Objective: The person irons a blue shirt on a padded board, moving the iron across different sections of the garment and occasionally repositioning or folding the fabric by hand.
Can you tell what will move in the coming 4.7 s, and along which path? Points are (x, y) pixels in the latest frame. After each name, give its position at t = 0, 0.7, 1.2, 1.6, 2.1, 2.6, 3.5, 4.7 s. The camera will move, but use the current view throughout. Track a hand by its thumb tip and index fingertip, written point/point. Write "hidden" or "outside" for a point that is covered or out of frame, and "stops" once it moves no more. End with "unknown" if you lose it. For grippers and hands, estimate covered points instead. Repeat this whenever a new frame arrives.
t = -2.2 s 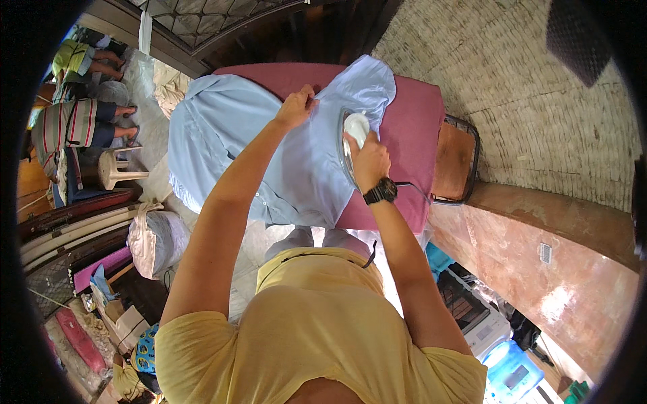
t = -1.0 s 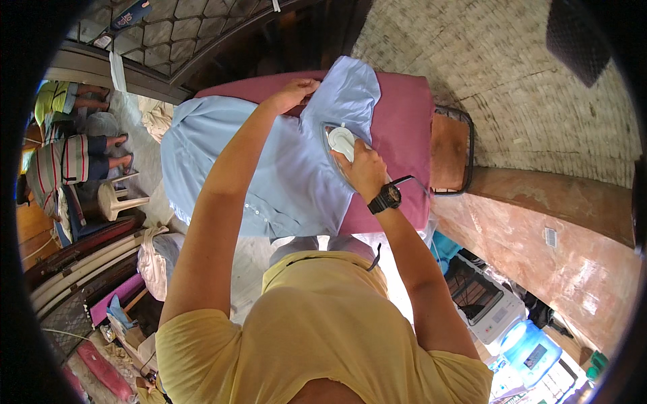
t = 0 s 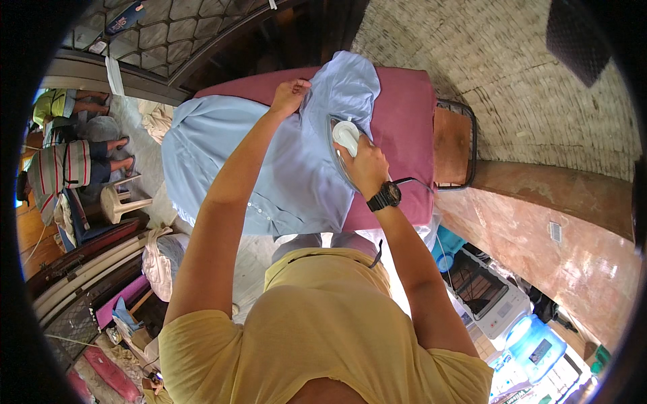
white clothes iron: (349, 149) (340, 133) (345, 141) (342, 142) (331, 113) (322, 114) (322, 110) (315, 123)
left hand: (308, 91)/(307, 87) (305, 89)/(303, 87) (311, 91)/(307, 89) (311, 85)/(303, 85) (301, 87)/(306, 83) (296, 91)/(294, 85) (291, 117)/(289, 115) (286, 126)/(279, 117)
right hand: (335, 145)/(360, 144) (327, 126)/(352, 128) (332, 134)/(356, 138) (331, 137)/(354, 138) (322, 105)/(346, 105) (315, 112)/(334, 108) (306, 108)/(328, 102) (306, 130)/(324, 115)

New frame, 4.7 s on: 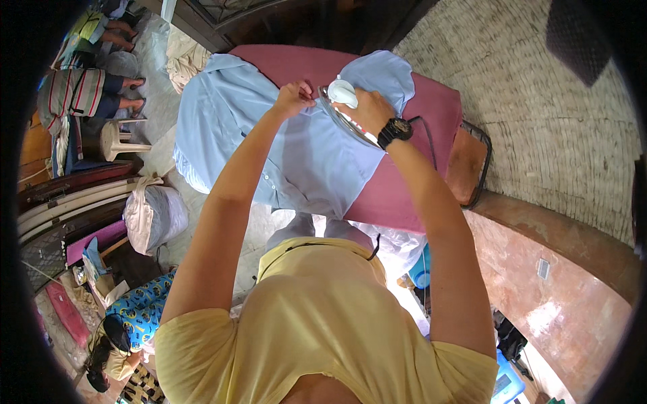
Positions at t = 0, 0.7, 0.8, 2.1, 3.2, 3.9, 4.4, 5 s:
white clothes iron: (347, 108) (365, 156) (366, 149) (358, 127) (352, 118) (353, 104) (358, 100) (371, 100)
left hand: (314, 105)/(309, 94) (324, 101)/(318, 97) (329, 97)/(326, 92) (335, 76)/(333, 77) (338, 66)/(348, 62) (365, 62)/(366, 58) (381, 43)/(387, 31) (353, 57)/(352, 53)
right hand: (338, 111)/(357, 104) (358, 156)/(379, 149) (356, 147)/(377, 144) (350, 114)/(369, 120) (346, 103)/(363, 112) (347, 93)/(360, 102) (353, 85)/(366, 98) (369, 84)/(371, 100)

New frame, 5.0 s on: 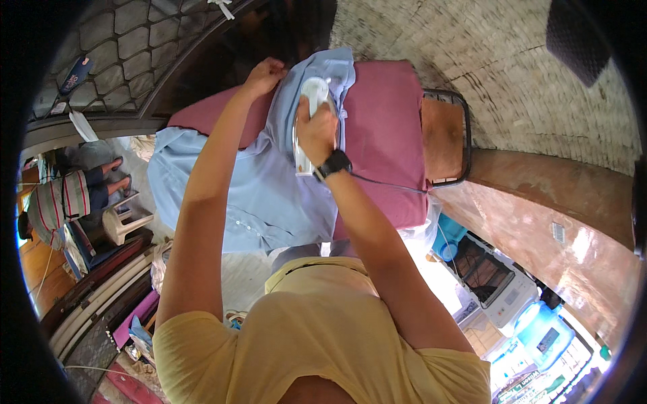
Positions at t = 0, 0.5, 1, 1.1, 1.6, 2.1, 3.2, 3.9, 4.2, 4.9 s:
white clothes iron: (312, 116) (329, 167) (291, 116) (298, 139) (294, 139) (317, 163) (298, 130) (448, 147) (446, 137) (453, 145)
light blue shirt: (257, 185) (263, 185) (264, 185) (263, 185) (262, 185) (256, 181) (255, 182) (262, 183) (246, 191) (208, 222)
left hand: (284, 72)/(283, 68) (274, 117)/(270, 119) (271, 126)/(265, 126) (272, 131)/(266, 131) (263, 128)/(262, 132) (264, 130)/(259, 129) (251, 126)/(251, 123) (253, 142)/(245, 137) (241, 141)/(237, 135) (209, 144)/(207, 144)
right hand: (302, 101)/(314, 114) (312, 165)/(325, 157) (270, 115)/(294, 114) (273, 131)/(297, 128) (272, 137)/(293, 134) (301, 168)/(314, 155) (271, 122)/(298, 120) (446, 119)/(454, 135) (449, 109)/(453, 128) (267, 272)/(266, 267)

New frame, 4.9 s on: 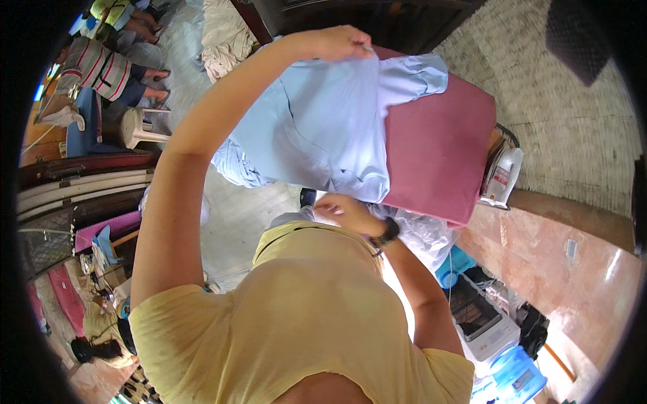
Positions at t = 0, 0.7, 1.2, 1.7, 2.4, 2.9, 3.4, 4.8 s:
light blue shirt: (313, 121) (374, 121) (461, 366) outside outside outside outside outside
right hand: (325, 209)/(323, 205) (365, 173)/(358, 150) (446, 394)/(454, 385) outside outside outside outside (372, 399)/(370, 401)

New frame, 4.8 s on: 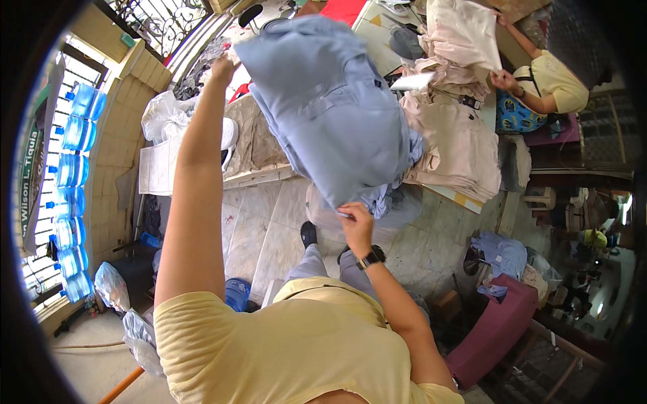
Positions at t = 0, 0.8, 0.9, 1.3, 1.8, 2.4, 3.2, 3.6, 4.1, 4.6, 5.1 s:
light blue shirt: (326, 111) (331, 124) (331, 124) (331, 124) (331, 124) hidden hidden hidden hidden hidden hidden
light blue shirt: (500, 256) (500, 256) (500, 256) (500, 256) (500, 256) (500, 256) (504, 259) (518, 264) (557, 294) (519, 332) (503, 329)
left hand: (225, 45)/(231, 47) (297, 171)/(291, 174) (297, 174)/(292, 172) (301, 224)/(279, 223) (403, 237)/(397, 236) (473, 253)/(472, 248) (506, 246)/(505, 245) (526, 265)/(518, 263) (570, 305)/(568, 306) (544, 346)/(543, 343) (496, 324)/(498, 325)
right hand: (341, 216)/(341, 210) (357, 246)/(361, 244) (365, 254)/(369, 253) (404, 291)/(404, 292) (427, 321)/(425, 320) (481, 339)/(479, 343) (475, 339)/(475, 346) (474, 338)/(473, 345) (524, 306)/(529, 309) (518, 357)/(515, 350) (490, 346)/(492, 348)

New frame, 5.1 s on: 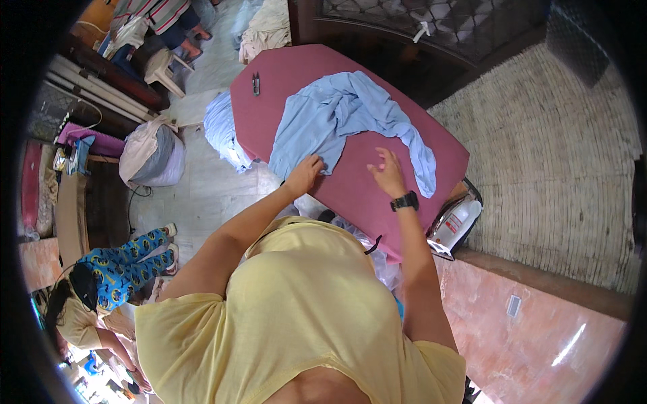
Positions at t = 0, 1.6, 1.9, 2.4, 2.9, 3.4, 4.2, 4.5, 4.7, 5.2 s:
light blue shirt: (339, 113) (341, 134) (343, 135) (341, 135) (339, 138) (332, 135) (223, 59) (139, 46) (295, 98) (349, 138)
left hand: (321, 173)/(323, 167) (302, 171)/(306, 170) (303, 171)/(305, 169) (303, 156)/(303, 158) (243, 151)/(245, 137) (226, 157)/(235, 133) unknown
right hand: (370, 166)/(377, 148) (391, 160)/(394, 149) (410, 160)/(414, 161) (372, 193)/(387, 175) (438, 142)/(436, 125) (468, 142)/(465, 133) unknown

